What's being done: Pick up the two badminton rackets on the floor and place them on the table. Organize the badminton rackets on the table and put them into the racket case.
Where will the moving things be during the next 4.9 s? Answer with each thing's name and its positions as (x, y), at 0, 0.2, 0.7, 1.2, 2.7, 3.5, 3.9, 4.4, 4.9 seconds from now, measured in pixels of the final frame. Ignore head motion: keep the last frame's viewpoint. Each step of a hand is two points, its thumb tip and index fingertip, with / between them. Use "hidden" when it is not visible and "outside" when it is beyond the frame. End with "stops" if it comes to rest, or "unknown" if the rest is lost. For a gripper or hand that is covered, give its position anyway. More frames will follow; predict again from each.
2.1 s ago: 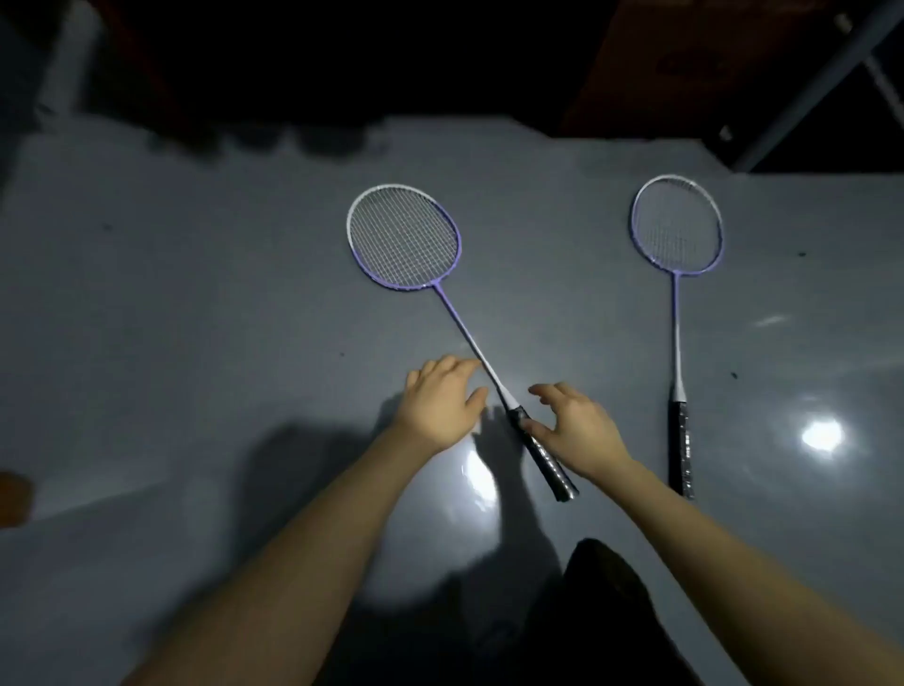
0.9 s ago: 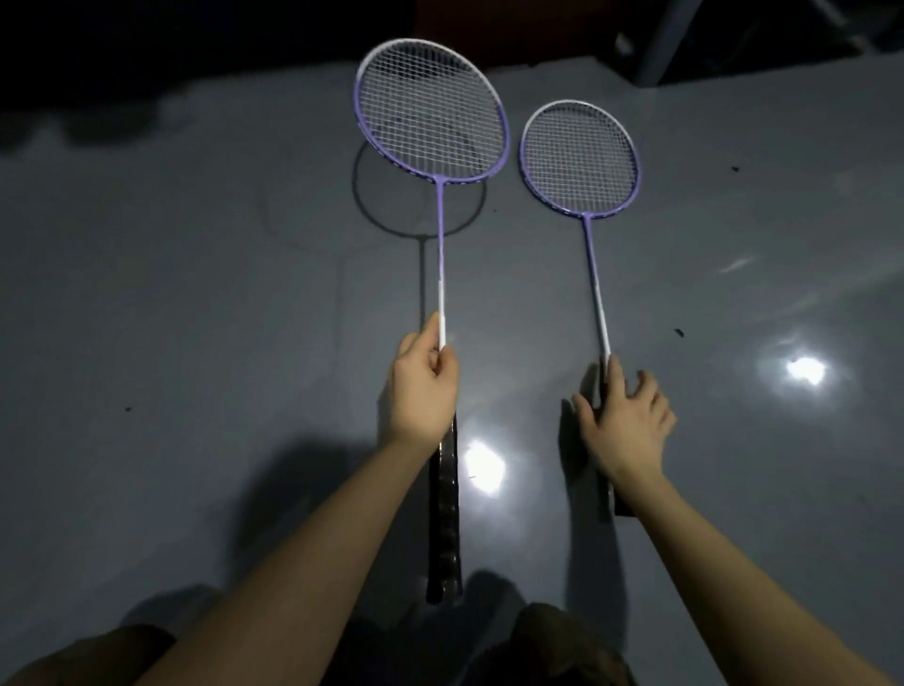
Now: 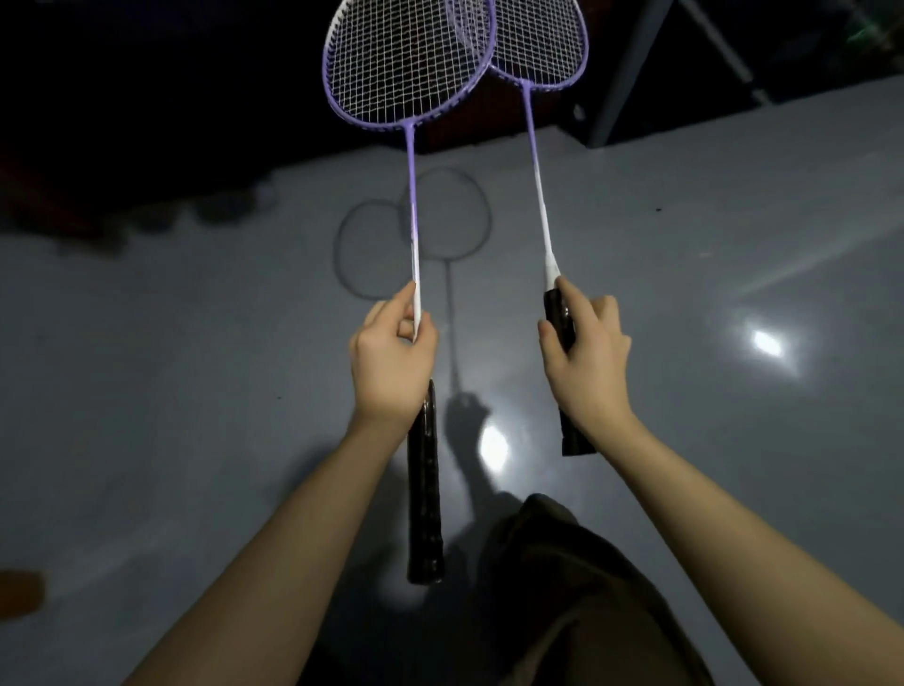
purple and white badminton racket: (414, 212) outside hidden hidden outside outside stops
purple and white badminton racket: (535, 156) outside hidden hidden outside outside stops
left hand: (418, 316)/(415, 276) (332, 188)/(318, 97) unknown
right hand: (548, 321)/(558, 279) (641, 236)/(675, 133) unknown

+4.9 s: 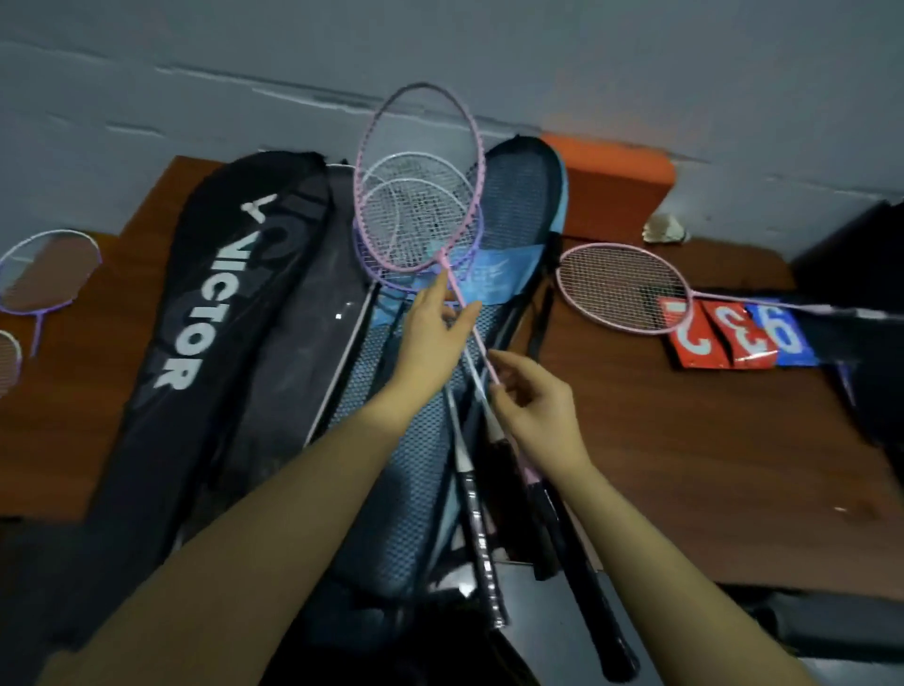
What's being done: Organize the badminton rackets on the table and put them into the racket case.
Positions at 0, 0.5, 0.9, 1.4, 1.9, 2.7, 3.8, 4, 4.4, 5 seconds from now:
pink badminton racket with black grip: (468, 318) (476, 332) (467, 346) (459, 328) stops
pink badminton racket with white-labelled grip: (727, 298) (727, 298) (688, 305) (657, 320) (659, 328) (678, 410) (479, 341) (474, 321) (475, 321) (482, 353)
left hand: (476, 303)/(450, 269) (481, 312)/(460, 280) (483, 329)/(462, 295) (553, 355)/(544, 333) (611, 392)/(596, 367) (635, 385)/(607, 352) (425, 295)/(416, 263) (417, 287)/(419, 252) (425, 285)/(427, 258) (654, 475)/(642, 437)
right hand: (495, 388)/(487, 355) (592, 336)/(598, 310) (573, 360)/(577, 339) (590, 355)/(591, 337) (643, 334)/(642, 315) (692, 383)/(684, 381) (462, 306)/(462, 302) (456, 281)/(463, 275) (458, 322)/(471, 296) (719, 502)/(716, 466)

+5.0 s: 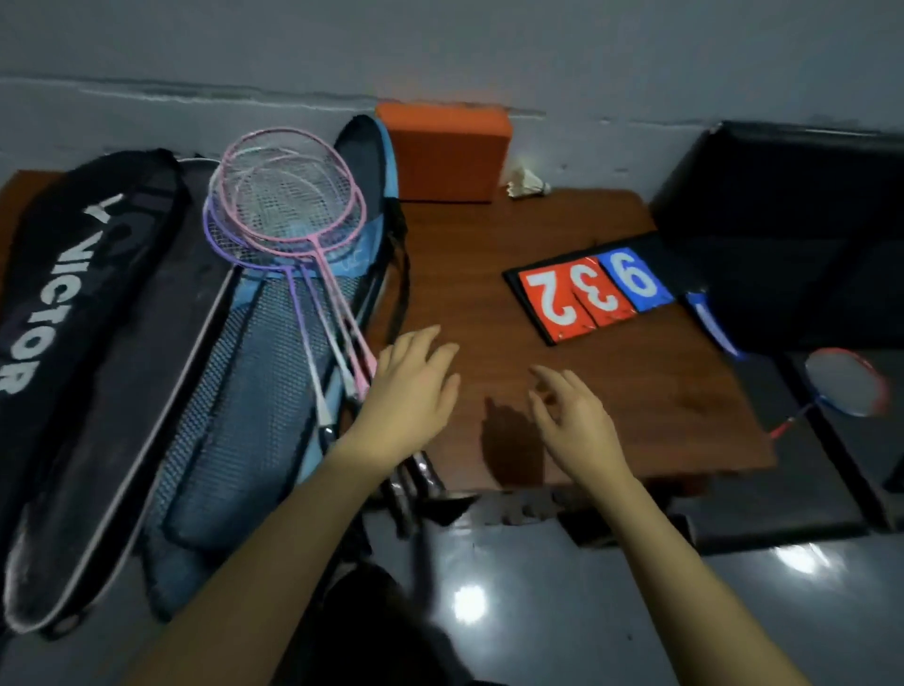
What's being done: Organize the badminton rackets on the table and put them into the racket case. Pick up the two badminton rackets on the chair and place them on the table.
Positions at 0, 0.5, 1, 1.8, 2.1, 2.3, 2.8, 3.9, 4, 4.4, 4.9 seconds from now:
red and blue badminton racket: (811, 406) (811, 406) (811, 406) (811, 406) (811, 406) (807, 401) (847, 405) outside outside outside (672, 478)
green and blue badminton racket: hidden outside outside outside outside outside outside outside outside outside (813, 291)
left hand: (457, 374)/(454, 347) (716, 610)/(687, 574) (725, 561)/(716, 569) (870, 437)/(853, 427) (820, 428)/(808, 407) (800, 432)/(795, 408) (845, 426)/(847, 413) outside outside outside outside/(716, 638)
right hand: (533, 393)/(531, 364) (830, 671)/(810, 645) (902, 648)/(877, 643) outside outside (894, 459)/(903, 453) (901, 460)/outside outside outside outside outside/(897, 598)

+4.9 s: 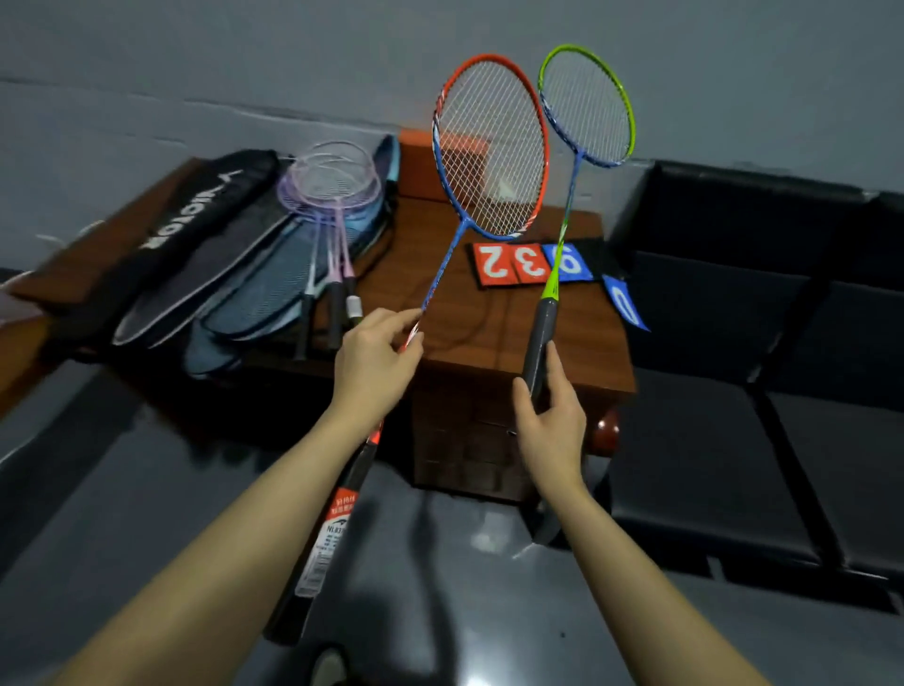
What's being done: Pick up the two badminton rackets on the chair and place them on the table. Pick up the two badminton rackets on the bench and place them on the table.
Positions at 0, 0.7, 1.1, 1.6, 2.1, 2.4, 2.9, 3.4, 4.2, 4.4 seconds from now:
red and blue badminton racket: (445, 265) (248, 216) (298, 209) (339, 226) (334, 218) (337, 232) stops
green and blue badminton racket: (571, 198) (352, 162) (338, 160) (353, 179) (342, 208) (349, 219) (355, 231) stops
left hand: (420, 335)/(422, 309) (227, 244)/(231, 231) (287, 223)/(286, 212) (342, 255)/(339, 233) (335, 242)/(330, 232) (354, 260)/(358, 246) (304, 248)/(309, 240) (50, 346)/(73, 346) outside outside
right hand: (517, 381)/(549, 337) (323, 289)/(344, 256) (339, 270)/(350, 241) (347, 277)/(373, 253) (346, 290)/(350, 266) (358, 286)/(363, 274) (338, 261)/(349, 265) (157, 326)/(169, 325) outside outside

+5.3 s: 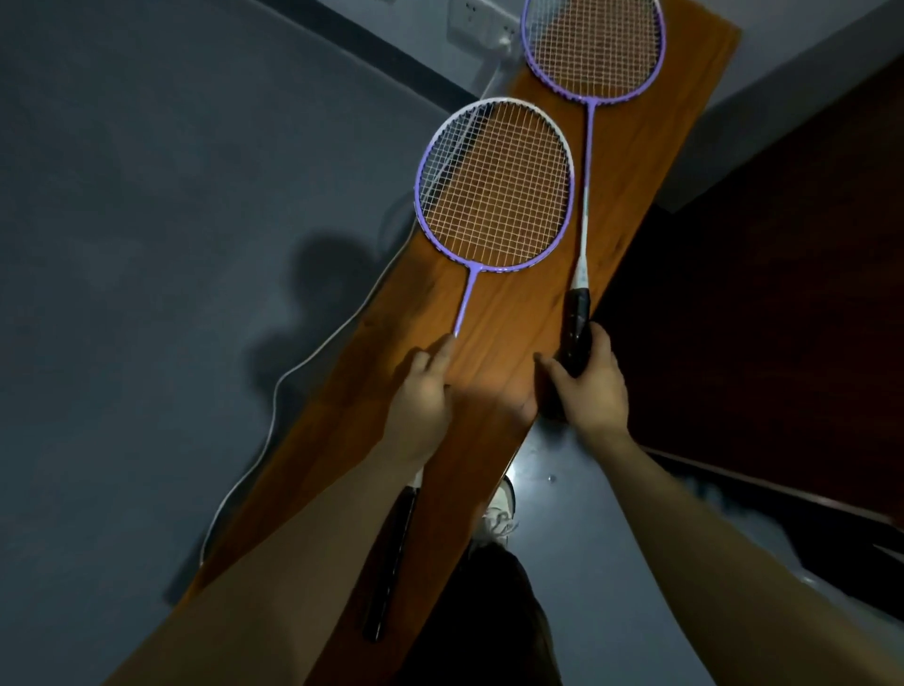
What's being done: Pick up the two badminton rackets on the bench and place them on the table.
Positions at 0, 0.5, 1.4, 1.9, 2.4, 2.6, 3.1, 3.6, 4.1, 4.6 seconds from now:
purple and white badminton racket: (463, 308) (476, 285) hidden hidden outside outside outside stops
purple and white badminton racket: (588, 163) (603, 131) hidden hidden hidden hidden outside outside outside outside
right hand: (539, 352)/(588, 321) (582, 384)/(616, 330) unknown

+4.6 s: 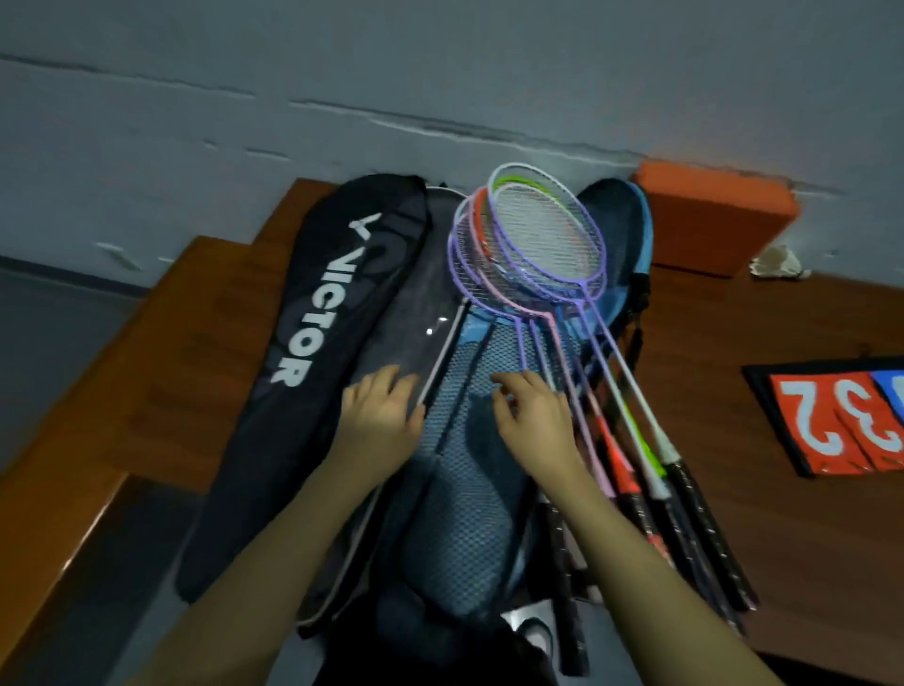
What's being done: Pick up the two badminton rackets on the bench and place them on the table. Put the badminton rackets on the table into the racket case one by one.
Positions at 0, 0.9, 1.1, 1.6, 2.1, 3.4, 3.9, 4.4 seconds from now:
purple and white badminton racket: (600, 354) (600, 354) (600, 354) (600, 354) (600, 354) (600, 354) (602, 343) (597, 333)
purple and white badminton racket: (614, 347) (614, 347) (614, 347) (614, 347) (614, 347) (613, 333) (606, 338) (603, 328)
black Victor racket case: (299, 361) (296, 359) (291, 357) (279, 349) (321, 340) (471, 358) (464, 355) (456, 347)
left hand: (418, 415)/(408, 401) (296, 391)/(309, 380) (281, 382)/(293, 359) (245, 366)/(250, 322) (289, 305)/(293, 266) (476, 326)/(473, 295) (474, 328)/(470, 295) (470, 327)/(464, 295)
right hand: (496, 394)/(491, 378) (337, 375)/(346, 348) (322, 354)/(354, 335) (305, 337)/(317, 296) (343, 342)/(350, 306) (606, 381)/(626, 355) (607, 368)/(612, 348) (602, 369)/(609, 333)

